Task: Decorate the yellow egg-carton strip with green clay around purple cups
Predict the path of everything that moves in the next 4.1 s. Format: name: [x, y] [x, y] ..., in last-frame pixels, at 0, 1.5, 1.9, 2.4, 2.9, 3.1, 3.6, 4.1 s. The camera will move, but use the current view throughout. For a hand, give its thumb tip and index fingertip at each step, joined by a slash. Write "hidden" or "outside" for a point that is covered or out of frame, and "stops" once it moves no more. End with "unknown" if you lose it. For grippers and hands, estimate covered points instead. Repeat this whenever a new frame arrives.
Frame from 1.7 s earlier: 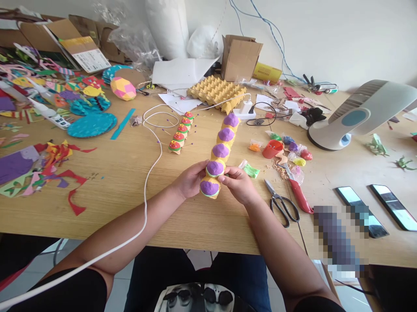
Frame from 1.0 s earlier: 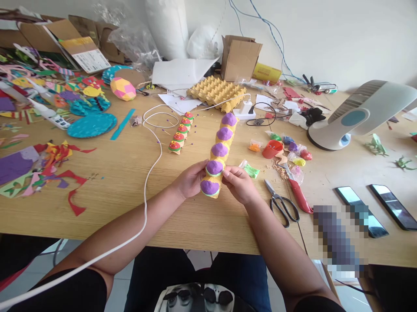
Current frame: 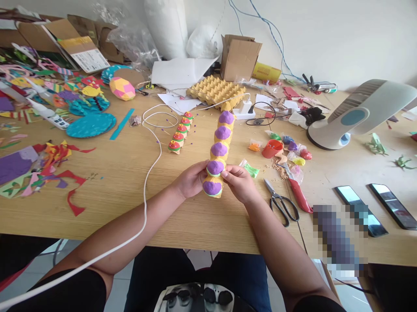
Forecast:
left hand: [211, 160]/[220, 164] [219, 173]/[217, 175] [215, 169]/[219, 168] [211, 164]/[216, 169] [212, 165]/[216, 166] [212, 163]/[217, 165] [212, 165]/[216, 166] [212, 164]/[217, 169]

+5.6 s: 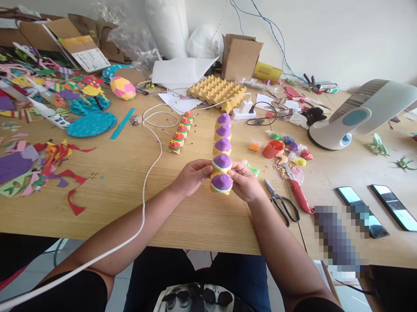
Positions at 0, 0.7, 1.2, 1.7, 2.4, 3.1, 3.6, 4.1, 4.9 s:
left hand: [211, 167]/[217, 166] [216, 172]/[217, 171] [219, 173]/[211, 169] [219, 174]/[206, 171] [219, 173]/[206, 171] [216, 170]/[218, 169] [213, 165]/[215, 170] [216, 170]/[219, 168] [217, 172]/[220, 170]

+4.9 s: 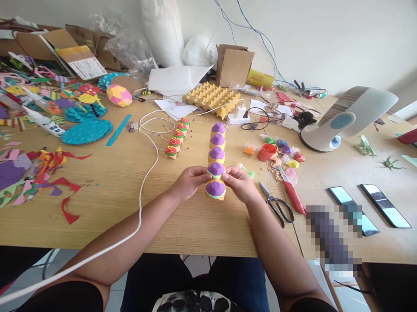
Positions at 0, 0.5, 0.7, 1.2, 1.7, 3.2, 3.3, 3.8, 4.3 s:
yellow egg-carton strip with purple cups: [217, 157] [218, 161] [217, 161] [208, 159] [210, 159] [213, 156] [214, 156] [211, 155] [214, 158]
small blue sculpting tool: hidden hidden hidden [220, 184] [227, 163] [218, 177] [218, 178] [219, 177] [226, 174]
left hand: [212, 176]/[215, 174] [215, 179]/[217, 181] [213, 177]/[215, 176] [202, 163]/[205, 168] [206, 167]/[210, 167] [209, 175]/[213, 173] [210, 174]/[214, 173] [209, 176]/[211, 176] [208, 173]/[211, 172]
right hand: [223, 175]/[222, 176] [217, 181]/[223, 184] [221, 174]/[224, 181] [226, 184]/[224, 185] [231, 168]/[230, 168] [222, 179]/[221, 179] [222, 179]/[220, 180] [223, 177]/[223, 179] [228, 174]/[228, 180]

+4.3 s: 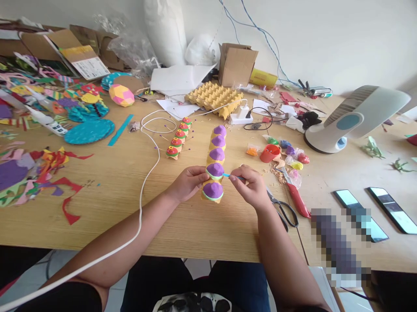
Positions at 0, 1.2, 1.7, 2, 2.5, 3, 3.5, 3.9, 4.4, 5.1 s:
yellow egg-carton strip with purple cups: [216, 159] [212, 158] [216, 160] [217, 163] [218, 172] stops
small blue sculpting tool: [228, 176] [233, 165] [229, 184] stops
left hand: [210, 175]/[213, 174] [207, 170]/[209, 172] [212, 175]/[215, 173] [215, 178]/[215, 179] [211, 184]/[205, 184] [217, 181]/[220, 171] [218, 182]/[219, 179] [219, 183]/[220, 174] [217, 182]/[220, 179] [214, 176]/[215, 168]
right hand: [230, 176]/[230, 182] [234, 169]/[233, 174] [229, 170]/[224, 177] [226, 173]/[226, 178] [230, 179]/[226, 181] [246, 160]/[226, 156] [217, 181]/[214, 185] [221, 173]/[222, 185] [224, 174]/[220, 188] [232, 165]/[236, 188]

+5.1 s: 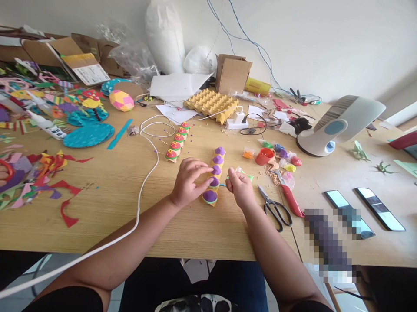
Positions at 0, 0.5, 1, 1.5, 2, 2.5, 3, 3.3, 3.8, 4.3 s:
left hand: [212, 178]/[213, 170] [216, 186]/[219, 179] [215, 183]/[218, 177] [213, 181]/[216, 180] [213, 180]/[214, 179] [213, 178]/[212, 177] [210, 175]/[209, 179] [212, 176]/[210, 176] [210, 172]/[211, 171] [209, 173]/[209, 172]
right hand: [229, 167]/[232, 189] [215, 178]/[217, 191] [216, 180]/[215, 181] [215, 182]/[215, 182] [217, 177]/[219, 187] [218, 177]/[218, 178] [220, 173]/[222, 185] [218, 176]/[220, 177] stops

